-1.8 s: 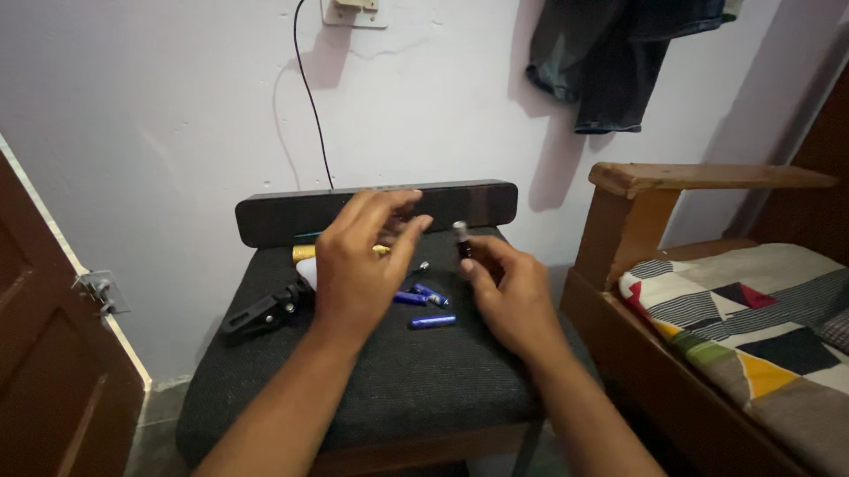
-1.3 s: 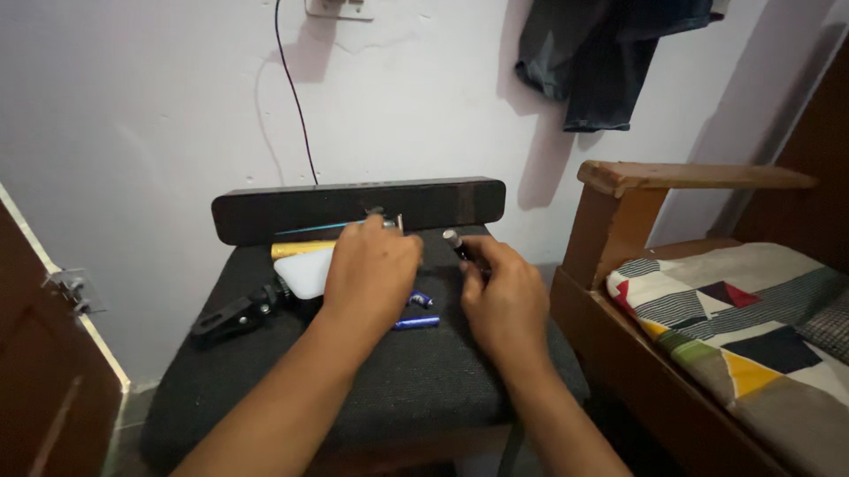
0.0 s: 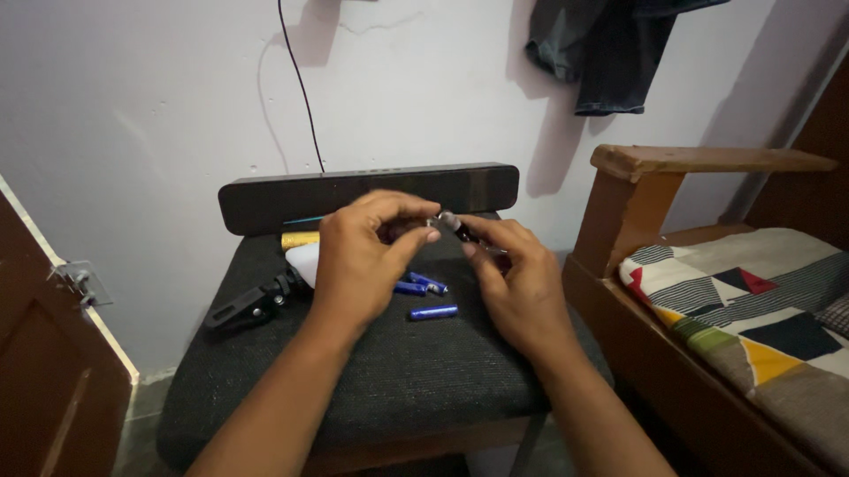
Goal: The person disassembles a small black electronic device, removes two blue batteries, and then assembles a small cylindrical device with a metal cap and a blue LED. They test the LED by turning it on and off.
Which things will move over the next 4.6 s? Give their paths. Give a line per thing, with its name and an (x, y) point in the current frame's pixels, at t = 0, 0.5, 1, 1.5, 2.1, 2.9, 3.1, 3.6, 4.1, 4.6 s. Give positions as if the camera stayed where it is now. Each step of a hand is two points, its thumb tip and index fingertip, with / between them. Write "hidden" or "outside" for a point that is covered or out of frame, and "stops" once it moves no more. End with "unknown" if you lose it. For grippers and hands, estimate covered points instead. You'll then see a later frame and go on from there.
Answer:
small metal end cap with keyring: (432, 223) (432, 224) (431, 223) (436, 220) (429, 216) (419, 211) (423, 217) (430, 222) (432, 227) (424, 224)
white square light with black clip: (283, 284) (283, 284) (283, 284) (283, 284) (313, 279) (290, 286) stops
left hand: (435, 230)/(433, 208) (430, 233)/(433, 206) (430, 230)/(428, 192) (432, 226)/(428, 186) (292, 230)/(294, 220) (418, 207)/(423, 185) (420, 222)/(419, 201) (425, 230)/(418, 201) (426, 233)/(417, 205) (425, 228)/(411, 201)

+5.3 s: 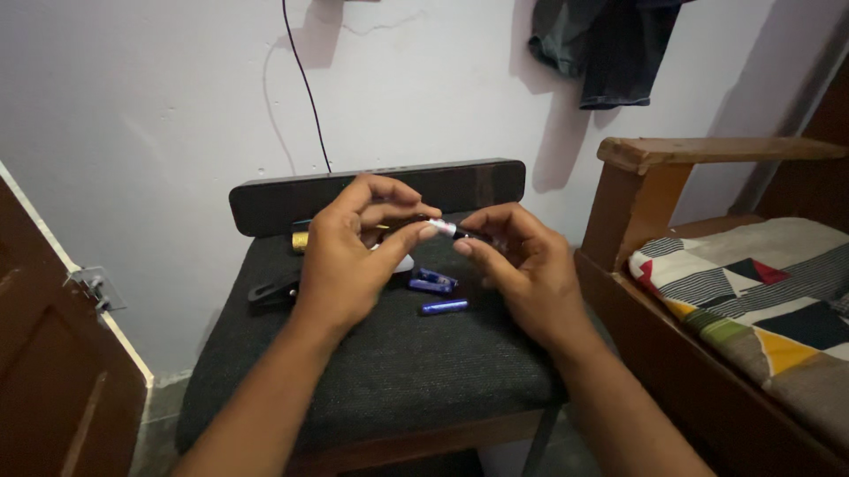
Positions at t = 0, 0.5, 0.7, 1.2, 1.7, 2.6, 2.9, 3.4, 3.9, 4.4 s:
small metal end cap with keyring: (434, 224) (433, 225) (434, 227) (423, 210) (435, 224) (429, 222) (435, 206) (431, 221) (432, 224) (435, 229)
left hand: (429, 228)/(415, 202) (430, 227)/(411, 203) (431, 227)/(413, 203) (417, 217)/(398, 185) (428, 230)/(415, 202) (426, 223)/(407, 203) (427, 218)/(411, 167) (423, 224)/(430, 213) (424, 218)/(424, 216) (425, 222)/(431, 219)
right hand: (464, 247)/(470, 233) (465, 245)/(471, 239) (472, 229)/(462, 258) (471, 236)/(471, 227) (473, 230)/(466, 238) (474, 231)/(470, 268) (471, 229)/(469, 236) (469, 237)/(469, 224) (458, 251)/(457, 226) (457, 252)/(452, 224)

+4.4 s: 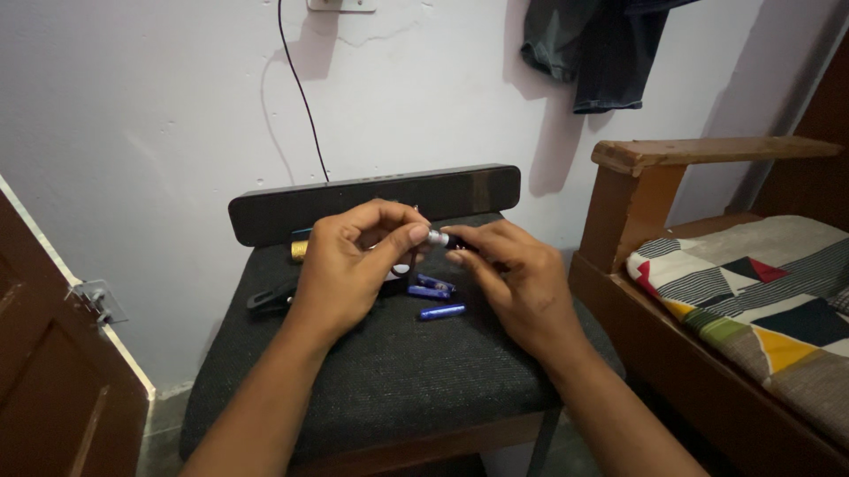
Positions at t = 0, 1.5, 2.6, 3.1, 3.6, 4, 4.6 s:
small black cylindrical LED torch: (458, 242) (452, 248) (468, 247) (473, 234) (474, 238) (474, 243) (477, 244)
left hand: (420, 229)/(427, 227) (424, 232)/(430, 226) (427, 237)/(433, 229) (433, 239)/(435, 217) (433, 246)/(434, 230) (435, 249)/(439, 238) (439, 251)/(439, 232)
right hand: (453, 259)/(448, 230) (458, 242)/(453, 259) (464, 246)/(464, 255) (461, 245)/(467, 229) (462, 249)/(460, 230) (470, 241)/(453, 240) (470, 248)/(470, 242)

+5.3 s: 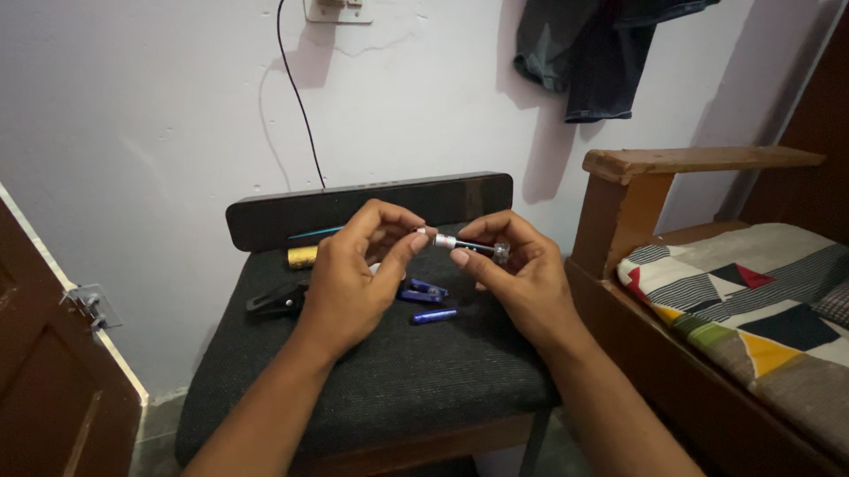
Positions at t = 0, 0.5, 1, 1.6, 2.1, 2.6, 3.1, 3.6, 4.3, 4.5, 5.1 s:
right hand: (457, 257)/(466, 241) (462, 264)/(470, 249) (457, 261)/(458, 237) (457, 262)/(446, 237) (462, 258)/(446, 235) (460, 265)/(447, 238) (461, 263)/(447, 236) (459, 261)/(446, 232) (460, 262)/(452, 234) stops

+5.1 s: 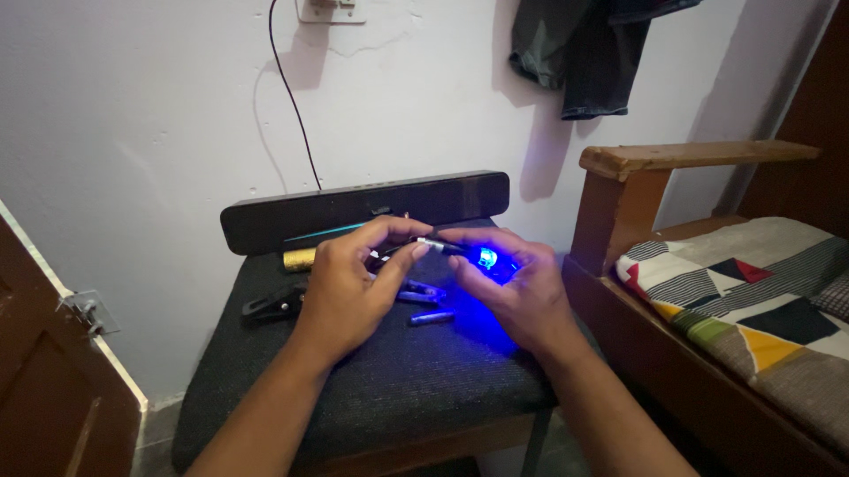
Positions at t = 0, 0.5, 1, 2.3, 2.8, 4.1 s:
small black cylindrical LED torch: (459, 250) (460, 252) (456, 251) (476, 245) (445, 239) (434, 230)
small metal end cap with keyring: (422, 241) (422, 242) (419, 239) (444, 241) hidden (422, 261)
left hand: (421, 251)/(428, 235) (423, 249)/(427, 235) (417, 246)/(425, 232) (399, 221)/(433, 204) (377, 239)/(433, 224) (355, 249)/(429, 224)
right hand: (453, 265)/(444, 239) (453, 266)/(448, 237) (447, 270)/(441, 237) (472, 255)/(459, 228) (454, 260)/(432, 240) (436, 245)/(433, 187)

